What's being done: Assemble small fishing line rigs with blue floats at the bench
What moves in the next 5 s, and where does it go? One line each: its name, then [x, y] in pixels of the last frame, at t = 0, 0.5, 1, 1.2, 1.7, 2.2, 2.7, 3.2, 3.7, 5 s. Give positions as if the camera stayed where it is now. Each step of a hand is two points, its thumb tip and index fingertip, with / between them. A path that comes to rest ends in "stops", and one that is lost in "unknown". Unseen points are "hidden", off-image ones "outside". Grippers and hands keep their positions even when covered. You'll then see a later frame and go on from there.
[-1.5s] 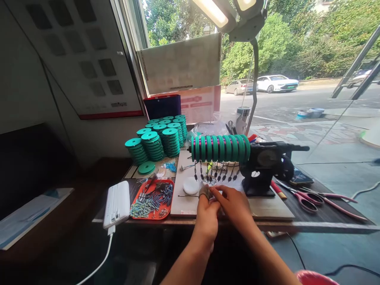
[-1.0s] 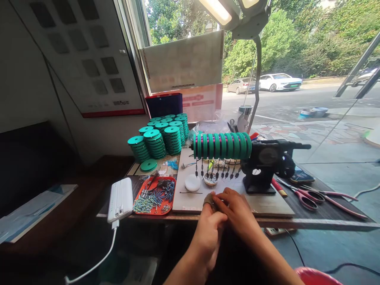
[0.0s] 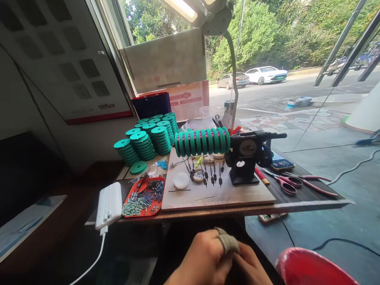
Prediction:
pink-handled scissors: [284, 181] [284, 181] [284, 181] [284, 181] [284, 181] [284, 181] [284, 181] [284, 181] [284, 181] [265, 240]
bunch of thin fishing lines: hidden hidden hidden hidden [232, 207] [232, 197] [226, 195] [227, 195] [222, 196] [223, 188]
left hand: [231, 257]/[244, 270] outside [262, 259]/[262, 271] [264, 266]/[259, 268] [286, 258]/[281, 268] [264, 229]/[273, 224] [257, 233]/[264, 211] [262, 221]/[257, 206] [256, 213]/[257, 220] [248, 199]/[249, 202]
right hand: [226, 247]/[224, 259] [217, 247]/[215, 258] unknown

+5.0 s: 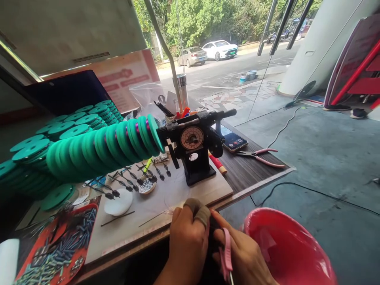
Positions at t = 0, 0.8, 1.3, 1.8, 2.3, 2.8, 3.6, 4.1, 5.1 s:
pink-handled scissors: [227, 257] [224, 251] [223, 253] [223, 252] [227, 255] [227, 251] [239, 237] [252, 236] [228, 261]
bunch of thin fishing lines: [176, 204] [176, 202] [175, 205] [175, 205] [158, 216] [153, 226] [164, 232] [168, 228] [176, 204]
left hand: [204, 214]/[206, 214] [204, 212]/[207, 211] [200, 216]/[201, 208] [199, 216]/[201, 209] [202, 227]/[199, 228] [206, 242]/[200, 240] [201, 254]/[205, 236] [217, 246]/[221, 245] [205, 212]/[207, 214]
right hand: [218, 247]/[209, 237] [223, 240]/[213, 233] [221, 241]/[213, 233] [221, 241]/[214, 233] [229, 272]/[232, 272] [232, 262]/[231, 271] [209, 250]/[209, 226] [219, 241]/[221, 220] [218, 242]/[207, 236]

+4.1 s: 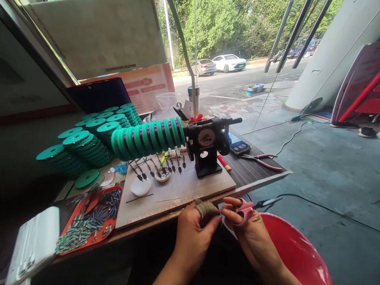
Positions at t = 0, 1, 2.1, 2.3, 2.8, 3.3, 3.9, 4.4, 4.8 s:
pink-handled scissors: [249, 210] [229, 236] [228, 230] [228, 231] [228, 231] [232, 229] [227, 234] [233, 226] [259, 249]
bunch of thin fishing lines: [184, 201] [188, 189] [185, 189] [184, 189] [185, 188] [185, 187] [171, 201] [173, 202] [179, 199]
left hand: [222, 215]/[225, 215] [212, 196]/[213, 200] [210, 199]/[209, 195] [210, 196]/[209, 194] [207, 196]/[208, 195] [207, 196]/[209, 196] [214, 217]/[209, 217] [212, 217]/[210, 211] [210, 223]/[208, 195]
right hand: [224, 210]/[226, 199] [222, 222]/[212, 217] [223, 215]/[215, 216] [223, 216]/[217, 219] [224, 215]/[217, 218] [226, 217]/[221, 219] [219, 243]/[230, 248] [223, 227]/[229, 241] [227, 222]/[222, 218]

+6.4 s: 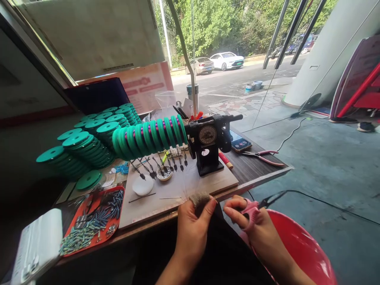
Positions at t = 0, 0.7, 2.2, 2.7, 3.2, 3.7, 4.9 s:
pink-handled scissors: [255, 211] [255, 204] [230, 227] [231, 230] [231, 228] [239, 230] [254, 206]
bunch of thin fishing lines: [183, 196] [185, 192] [189, 185] [188, 187] [188, 188] [188, 186] [182, 197]
left hand: [216, 198]/[218, 201] [224, 209]/[224, 205] [215, 191]/[217, 200] [213, 193]/[215, 199] [210, 194]/[212, 198] [211, 194]/[213, 199] [223, 208]/[220, 211]
right hand: [225, 207]/[226, 212] [227, 201]/[226, 207] [228, 212]/[218, 210] [226, 213]/[218, 210] [226, 210]/[219, 210] [229, 215]/[225, 214] [223, 204]/[218, 201]

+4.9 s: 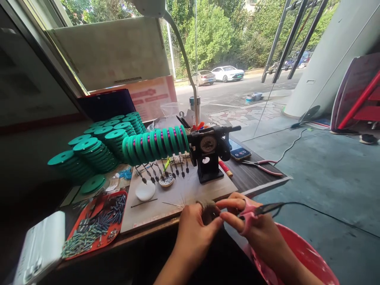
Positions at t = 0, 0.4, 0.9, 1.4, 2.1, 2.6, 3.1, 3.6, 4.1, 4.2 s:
pink-handled scissors: [252, 213] [265, 213] [271, 214] [267, 211] [263, 215] [269, 216] [251, 224] [235, 231] stops
bunch of thin fishing lines: [185, 202] [191, 203] [195, 198] [194, 197] [193, 197] [190, 191] [191, 190] [190, 191] stops
left hand: [223, 215]/[220, 218] [235, 223]/[237, 217] [245, 219]/[237, 214] [235, 217]/[235, 223] [232, 215]/[233, 212] [218, 202]/[220, 209] [215, 199]/[219, 208] [215, 198]/[218, 205] stops
right hand: [223, 210]/[219, 207] [237, 214]/[239, 222] [245, 215]/[246, 226] [241, 209]/[241, 219] [238, 211]/[239, 221] [243, 206]/[240, 209] unknown

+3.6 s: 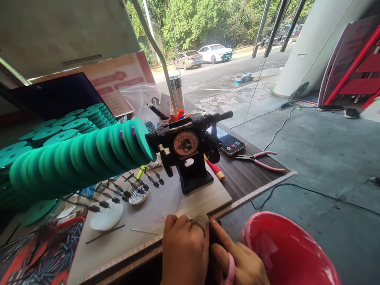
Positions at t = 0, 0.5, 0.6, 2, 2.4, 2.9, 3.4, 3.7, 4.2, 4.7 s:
pink-handled scissors: [230, 270] [228, 272] [228, 273] [229, 267] [228, 263] [246, 273] [255, 241] [263, 275] [229, 275] [227, 275]
bunch of thin fishing lines: [169, 212] [166, 215] [166, 216] [154, 236] [148, 245] [149, 244] [156, 227] [161, 216] [166, 212] [166, 212]
left hand: [201, 221]/[206, 230] [199, 223]/[204, 230] [198, 223]/[202, 232] [200, 246]/[202, 250] [202, 259]/[202, 263] [207, 263]/[209, 271] [199, 240]/[204, 253] [199, 226]/[200, 237] [200, 221]/[203, 237] [200, 222]/[203, 237]
right hand: [222, 253]/[215, 261] [222, 251]/[218, 264] [222, 250]/[218, 264] [224, 281]/[235, 283] [225, 265]/[234, 278] [206, 282]/outside [224, 240]/[220, 239] [223, 256]/[218, 257] [220, 254]/[209, 257] [220, 253]/[209, 254]

